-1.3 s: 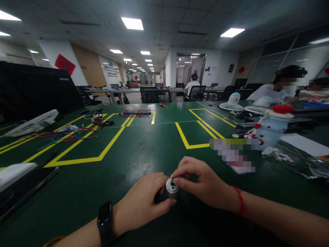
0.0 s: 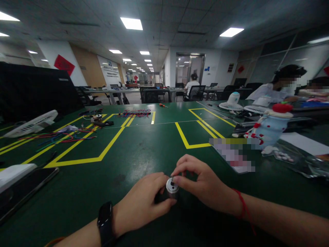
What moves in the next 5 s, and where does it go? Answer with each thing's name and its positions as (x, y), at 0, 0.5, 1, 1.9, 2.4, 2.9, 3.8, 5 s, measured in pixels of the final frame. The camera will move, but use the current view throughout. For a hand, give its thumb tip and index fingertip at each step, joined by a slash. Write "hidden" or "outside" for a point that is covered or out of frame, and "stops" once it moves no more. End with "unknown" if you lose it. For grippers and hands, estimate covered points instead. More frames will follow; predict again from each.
small metal nut: (172, 180) (182, 192) (183, 194) (172, 182) (172, 183) (172, 183) (182, 193) (172, 181)
right hand: (176, 178)/(174, 177) (186, 196)/(180, 190) (191, 173)/(188, 168) (174, 184)/(170, 181) (181, 174)/(170, 173) (189, 167)/(186, 167) (184, 195)/(182, 192) (176, 181)/(170, 182)

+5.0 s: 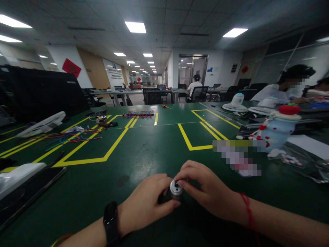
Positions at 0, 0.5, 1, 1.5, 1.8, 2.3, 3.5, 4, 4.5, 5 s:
small metal nut: (176, 183) (176, 185) (176, 185) (176, 185) (185, 174) (186, 195) (176, 184) stops
right hand: (180, 183)/(174, 184) (179, 187)/(172, 188) (198, 155)/(195, 156) (185, 177)/(182, 174) (185, 178)/(183, 177) (190, 185)/(186, 183) (179, 185)/(173, 184) (199, 154)/(195, 155) (184, 177)/(183, 173) (178, 189)/(174, 185)

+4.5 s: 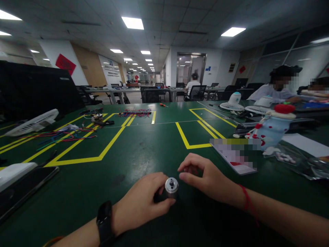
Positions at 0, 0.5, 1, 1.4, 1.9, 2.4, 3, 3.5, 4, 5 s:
small metal nut: (172, 183) (170, 183) (179, 195) (182, 195) (182, 195) (170, 183) (170, 185) (170, 185) (180, 180) (183, 196)
right hand: (179, 176)/(178, 172) (173, 188)/(170, 184) (183, 201)/(180, 198) (194, 157)/(191, 158) (186, 194)/(184, 183) (172, 186)/(168, 185) (189, 171)/(186, 169) (175, 174)/(176, 176) (182, 181)/(181, 182) (188, 196)/(182, 187)

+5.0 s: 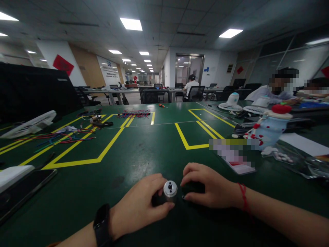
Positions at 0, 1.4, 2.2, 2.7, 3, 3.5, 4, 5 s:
small metal nut: (183, 197) (183, 197) (181, 185) (183, 194) (183, 197) (170, 184) (171, 186) (181, 194)
right hand: (188, 197)/(182, 187) (190, 164)/(188, 162) (183, 187)/(182, 185) (194, 155)/(193, 158) (185, 198)/(183, 189) (174, 185)/(169, 180) (190, 164)/(189, 165) (185, 199)/(181, 194)

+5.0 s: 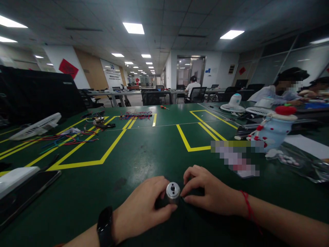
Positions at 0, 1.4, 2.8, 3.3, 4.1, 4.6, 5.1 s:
small metal nut: (182, 198) (173, 186) (172, 186) (184, 199) (182, 176) (174, 188) (174, 188)
right hand: (187, 203)/(183, 198) (176, 187)/(171, 186) (177, 186)/(174, 183) (187, 203)/(183, 197) (184, 182)/(182, 182) (180, 180)/(175, 175) (193, 164)/(192, 165)

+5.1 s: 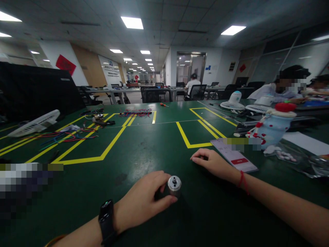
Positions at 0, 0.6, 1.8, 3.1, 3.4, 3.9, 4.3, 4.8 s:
small metal nut: (174, 182) (185, 171) (178, 176) (174, 182) (173, 181) (182, 194) (183, 195) (173, 182)
right hand: (193, 160)/(191, 161) (184, 175)/(185, 176) (180, 180)/(179, 177) (180, 187)/(175, 180) (177, 182)/(176, 182) (186, 197)/(183, 195) (187, 180)/(184, 180) (177, 183)/(173, 180)

